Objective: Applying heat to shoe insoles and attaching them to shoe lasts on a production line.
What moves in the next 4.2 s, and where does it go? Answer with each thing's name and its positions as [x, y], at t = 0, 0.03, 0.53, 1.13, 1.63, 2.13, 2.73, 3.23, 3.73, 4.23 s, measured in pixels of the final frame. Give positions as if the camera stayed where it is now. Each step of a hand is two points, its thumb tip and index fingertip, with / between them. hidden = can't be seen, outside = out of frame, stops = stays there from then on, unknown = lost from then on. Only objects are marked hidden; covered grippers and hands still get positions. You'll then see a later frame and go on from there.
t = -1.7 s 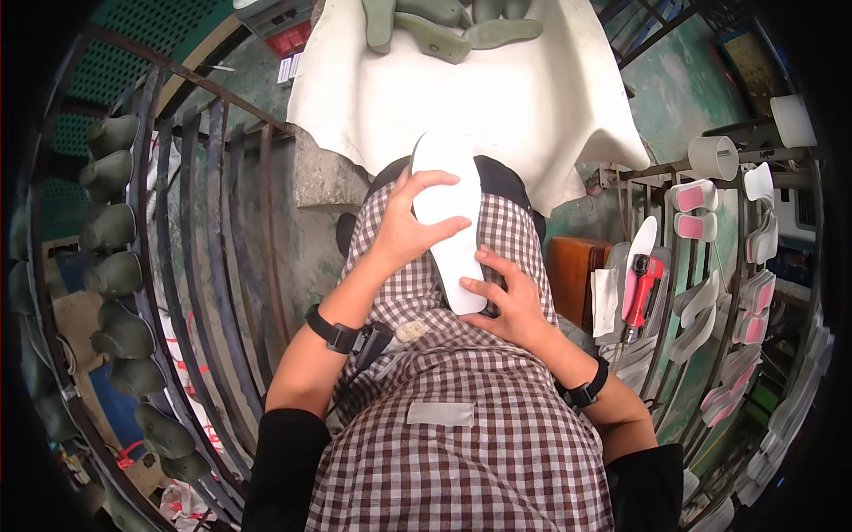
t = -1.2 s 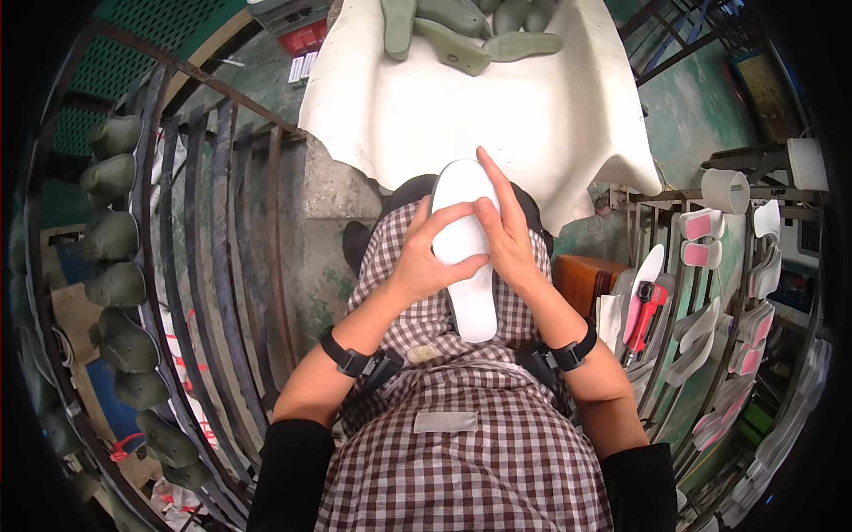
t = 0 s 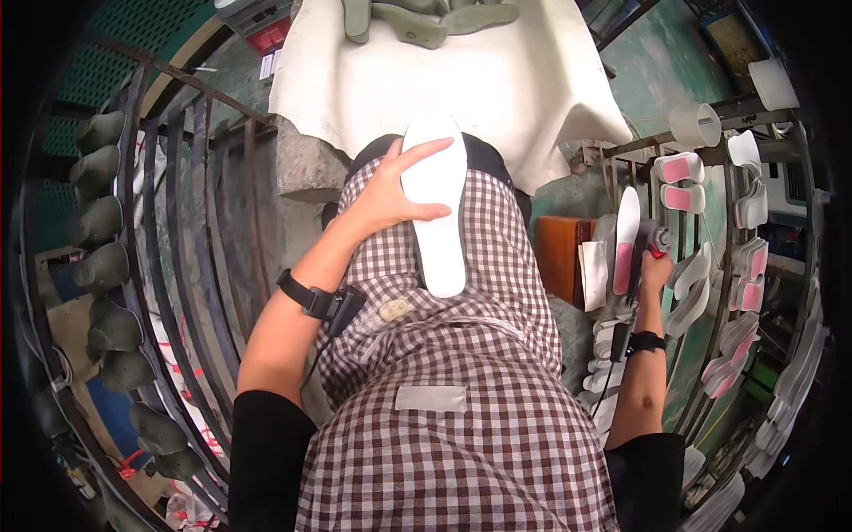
red staple gun: [655, 242] [662, 243] [521, 189] [506, 280] hidden hidden hidden [633, 256] stops
green shoe last: [438, 215] [436, 215] [437, 212] [436, 209] [400, 174] [88, 449] [79, 456] hidden hidden hidden
white insole: [437, 202] [435, 202] [439, 199] [440, 195] [387, 185] [117, 471] [102, 471] hidden hidden hidden
green shoe last with yellow dot: hidden hidden hidden hidden [130, 510] [130, 510] [108, 486] hidden hidden hidden
green shoe last with yellow dot: [481, 19] [481, 19] [481, 19] [481, 19] [481, 19] [481, 19] [481, 19] [481, 19] [481, 19] [453, 24]
left hand: [441, 213]/[448, 144] [441, 213]/[448, 144] [444, 213]/[441, 125] [442, 207]/[436, 124] [356, 162]/[322, 117] [131, 513]/outside unknown
right hand: [640, 252]/[656, 252] [645, 251]/[657, 251] [532, 210]/[528, 180] [535, 282]/[519, 251] [623, 227]/[646, 210] [103, 477]/[68, 385] unknown

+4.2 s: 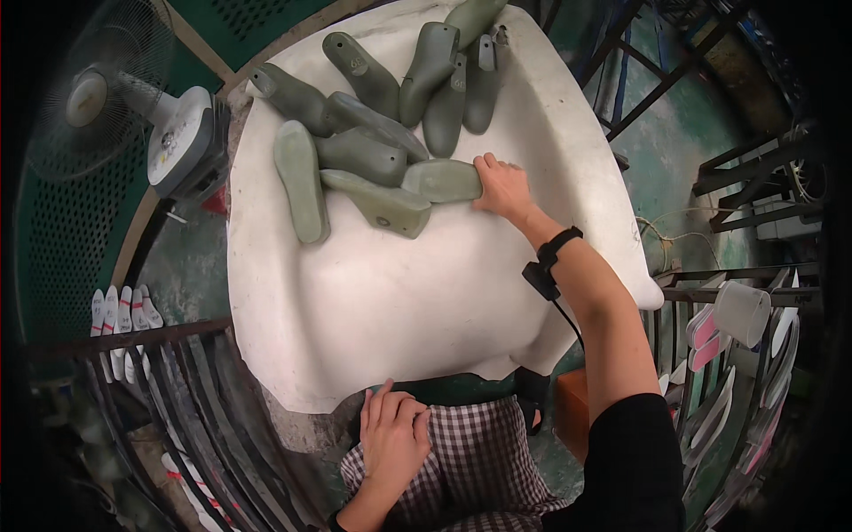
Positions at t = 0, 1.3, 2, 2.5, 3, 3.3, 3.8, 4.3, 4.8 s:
green shoe last with yellow dot: [443, 181] [434, 487] outside outside outside outside outside [432, 529] [426, 518]
white insole: hidden [776, 354] [445, 503] [449, 503] [456, 501] [450, 500] [449, 501] [444, 500] [430, 500]
left hand: [426, 414]/[423, 407] [409, 459]/[373, 401] [439, 511]/[376, 436] [443, 514]/[387, 441] [448, 490]/[451, 475] [434, 479]/[439, 465] [435, 481]/[438, 465] [445, 491]/[434, 469] [441, 505]/[408, 468]
right hand: [483, 196]/[487, 169] [791, 350]/[803, 340] [446, 521]/[455, 507] [445, 521]/[463, 505] [451, 516]/[466, 496] outside/[467, 525] outside/[465, 529] outside/[461, 528] [553, 497]/[572, 479]

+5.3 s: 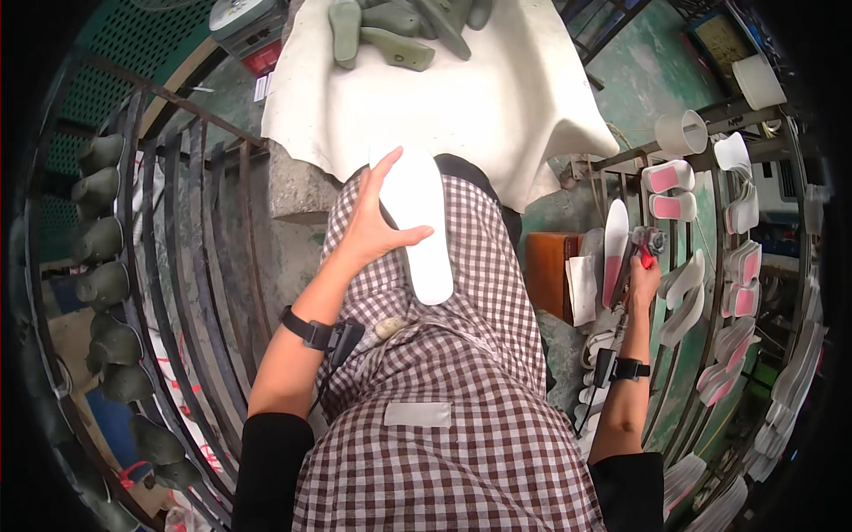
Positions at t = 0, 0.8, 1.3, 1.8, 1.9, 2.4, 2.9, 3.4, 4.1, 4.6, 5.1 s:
red staple gun: [647, 246] [476, 292] [632, 249] hidden hidden hidden hidden hidden hidden [620, 267] [620, 267]
green shoe last: hidden hidden hidden [80, 460] [80, 460] [80, 460] [80, 460] [90, 475] hidden hidden hidden
green shoe last with yellow dot: [405, 233] [399, 234] [403, 221] [146, 313] [107, 376] outside outside outside hidden hidden hidden
white insole: [418, 217] [417, 215] [397, 216] [155, 335] [129, 396] hidden hidden hidden hidden hidden hidden
green shoe last: [399, 49] [399, 49] [399, 49] [399, 49] [399, 49] [399, 49] [399, 49] [399, 49] [387, 51] [382, 63] [392, 201]
left hand: [426, 233]/[394, 152] [427, 238]/[401, 157] [380, 185]/[358, 148] [128, 397]/[95, 376] [146, 509]/[126, 500] unknown
right hand: [628, 252]/[634, 255] [503, 291]/[488, 268] [632, 259]/[641, 244] [265, 233]/[234, 280] [139, 372]/[147, 349] outside unknown

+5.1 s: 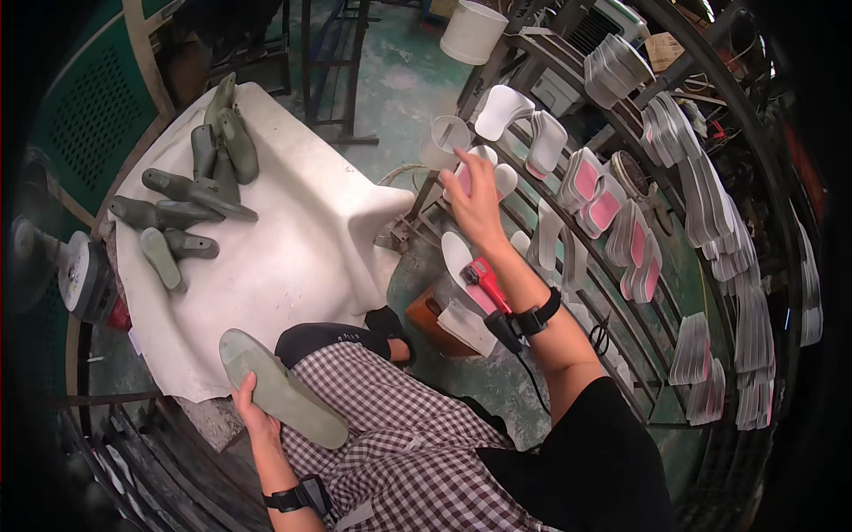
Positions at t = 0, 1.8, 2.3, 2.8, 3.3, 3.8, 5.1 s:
red staple gun: [485, 283] [485, 283] [485, 283] [485, 283] [485, 283] [497, 262] [314, 362]
green shoe last: [284, 390] [296, 410] [296, 406] [306, 414] [306, 408] [307, 399] [304, 397]
left hand: [247, 371]/[249, 355] [275, 382]/[239, 355] [286, 382]/[278, 361] [274, 375]/[276, 363] [315, 395]/[279, 362] [316, 398]/[260, 359] [320, 400]/[259, 359]
right hand: [443, 180]/[459, 154] [332, 429]/[300, 397] [333, 425]/[300, 391] [375, 434]/[337, 413] [374, 433]/[339, 413] [498, 282]/[508, 257] [340, 361]/[310, 348]

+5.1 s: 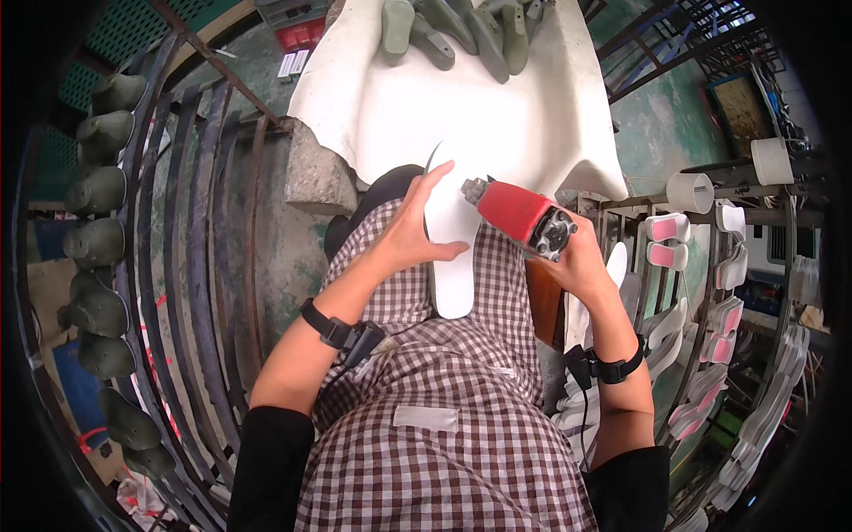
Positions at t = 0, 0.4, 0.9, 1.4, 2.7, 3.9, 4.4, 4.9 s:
red staple gun: [522, 217] [509, 313] [620, 274] hidden [617, 289] stops
green shoe last: [446, 233] [450, 237] [437, 223] [126, 418] hidden hidden hidden hidden
white insole: [454, 226] [456, 229] [434, 221] [151, 442] hidden hidden hidden hidden
green shoe last: [397, 27] [397, 27] [397, 27] [397, 27] [397, 27] [377, 225] [377, 219] [432, 246]
white insole: hidden hidden hidden hidden hidden hidden [722, 263] [488, 216]
left hand: [460, 248]/[451, 165] [464, 251]/[453, 166] [433, 206]/[396, 150] [152, 498]/[89, 446] [421, 239]/[407, 180] [429, 180]/[431, 163] [423, 178]/[420, 160] [450, 178]/[437, 140]
right hand: [530, 239]/[525, 204] [528, 321]/[518, 294] [624, 275]/[629, 260] [242, 410]/[212, 367] [410, 69]/[438, 59] [671, 231]/[696, 222] [735, 260]/[738, 266] [480, 296]/[500, 245]

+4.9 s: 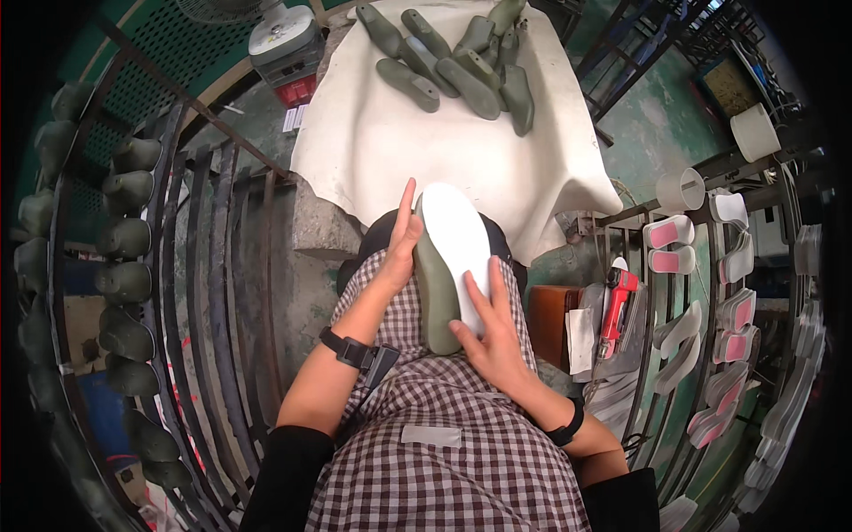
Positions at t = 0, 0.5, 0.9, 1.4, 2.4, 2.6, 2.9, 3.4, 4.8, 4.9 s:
red staple gun: [616, 309] [616, 309] [616, 309] [616, 309] [616, 309] [616, 309] [620, 286] [538, 268] hidden hidden
green shoe last: [435, 282] [436, 295] [440, 301] [436, 292] [428, 293] [427, 285] [425, 285] [429, 287] [290, 170] [267, 169]
white insole: [461, 247] [443, 261] [443, 259] [439, 268] [438, 272] [433, 273] [437, 273] [438, 273] [181, 377] [178, 363]
left hand: [421, 217]/[414, 183] [437, 235]/[409, 185] [440, 236]/[411, 185] [437, 229]/[440, 222] [445, 288]/[442, 223] [441, 290]/[439, 221] [443, 294]/[435, 212] [443, 294]/[438, 209] [150, 422]/[115, 376] [148, 448]/[113, 400]
right hand: [462, 323]/[474, 273] [431, 313]/[455, 263] unknown

